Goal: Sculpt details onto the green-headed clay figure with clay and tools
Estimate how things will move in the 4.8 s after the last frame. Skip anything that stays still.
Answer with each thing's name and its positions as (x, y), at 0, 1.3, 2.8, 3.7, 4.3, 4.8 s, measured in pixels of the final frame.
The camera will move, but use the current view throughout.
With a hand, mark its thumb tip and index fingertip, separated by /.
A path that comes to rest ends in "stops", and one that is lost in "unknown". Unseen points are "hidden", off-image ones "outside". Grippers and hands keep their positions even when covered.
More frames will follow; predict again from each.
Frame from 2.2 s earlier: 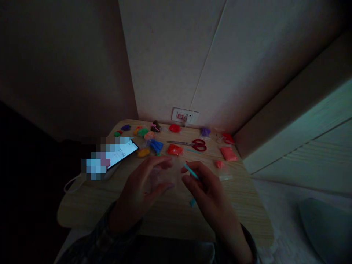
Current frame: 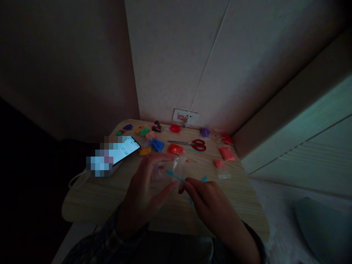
light blue sculpting tool: (184, 181) (184, 176) (183, 177) (179, 175) (181, 173) (184, 175)
left hand: (175, 180)/(172, 161) (167, 166)/(161, 161) (172, 164)/(174, 163) (171, 163)/(173, 164) (171, 166)/(171, 160) (164, 164)/(166, 160)
right hand: (183, 183)/(180, 195) (187, 179)/(176, 192) (186, 180)/(177, 196) (182, 179)/(173, 193) (184, 178)/(176, 194) (185, 180)/(181, 199)

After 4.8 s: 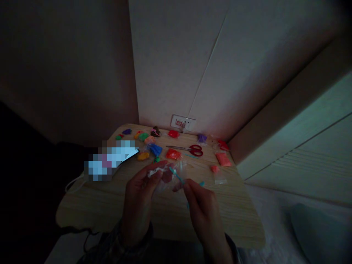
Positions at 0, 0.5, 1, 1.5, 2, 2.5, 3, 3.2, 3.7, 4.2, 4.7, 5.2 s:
clear plastic bag of white clay: (167, 177) (168, 180) (150, 172) (148, 170) (152, 165) (175, 159) (175, 160) (169, 159) (171, 162) (173, 173) stops
light blue sculpting tool: (181, 180) (178, 180) (194, 176) (175, 172) (185, 176) (197, 181) stops
left hand: (163, 168)/(165, 165) (167, 171)/(169, 168) (149, 164)/(150, 161) (149, 163)/(153, 166) (153, 158)/(157, 159) (175, 153)/(173, 154) (173, 155)/(172, 156) (168, 153)/(168, 154) (171, 155)/(170, 156) (174, 164)/(174, 164) (172, 164)/(173, 159) (172, 167)/(169, 168)
right hand: (183, 184)/(179, 203) (181, 185)/(171, 198) (194, 181)/(190, 183) (177, 172)/(175, 169) (168, 167)/(166, 166) (205, 169)/(198, 157) (204, 167)/(200, 172) (203, 168)/(200, 174) (203, 172)/(202, 178) (194, 177)/(190, 174) (186, 180)/(187, 176) (186, 178)/(185, 180)

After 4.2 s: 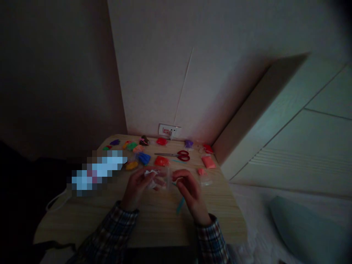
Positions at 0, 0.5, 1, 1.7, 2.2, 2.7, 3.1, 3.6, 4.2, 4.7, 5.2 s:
clear plastic bag of white clay: (158, 179) (157, 178) (158, 181) (163, 184) (163, 186) (178, 178) (187, 176) stops
left hand: (158, 171)/(160, 171) (157, 171)/(159, 166) (157, 174)/(156, 175) (166, 178)/(164, 181) (166, 180)/(163, 183) (179, 174)/(180, 170) (190, 176)/(186, 165) (174, 185)/(172, 187) (166, 188)/(160, 190) (164, 188)/(161, 195) (157, 186)/(159, 194)
right hand: (177, 181)/(174, 179) (170, 185)/(171, 180) (170, 183)/(169, 185) (167, 180)/(163, 176) (169, 178)/(167, 183) (201, 180)/(200, 183) (209, 183)/(208, 186) (173, 183)/(174, 186) (163, 190)/(159, 186) (163, 191)/(162, 192) (165, 189)/(163, 192)

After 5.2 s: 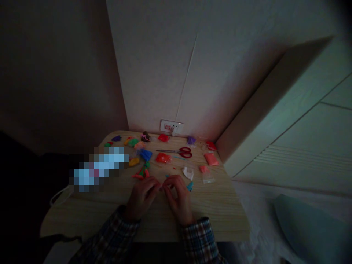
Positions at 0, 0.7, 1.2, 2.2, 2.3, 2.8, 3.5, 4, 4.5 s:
green-headed clay figure: (142, 172) (142, 172) (143, 172) (145, 176) (148, 175) (158, 180) (157, 185) stops
left hand: (158, 183)/(160, 191) (146, 173)/(140, 163) (147, 174)/(144, 164) (151, 176)/(147, 162) (153, 178)/(151, 163) (159, 187)/(162, 170) (159, 182)/(159, 171) stops
right hand: (166, 186)/(164, 189) (169, 182)/(167, 185) (168, 183)/(165, 186) (167, 181)/(165, 183) (165, 181)/(165, 183) (158, 189)/(160, 190) (154, 192)/(155, 196) (155, 192)/(156, 195) (165, 183)/(166, 184)

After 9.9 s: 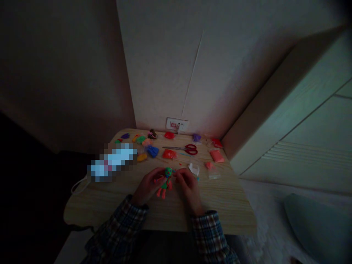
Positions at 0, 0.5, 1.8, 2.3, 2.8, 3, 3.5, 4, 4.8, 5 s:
green-headed clay figure: (166, 183) (165, 183) (159, 177) stops
left hand: (168, 177)/(170, 172) (168, 177)/(170, 173) (159, 170)/(158, 164) (159, 170)/(159, 164) (161, 170)/(160, 165) (161, 170)/(162, 167) stops

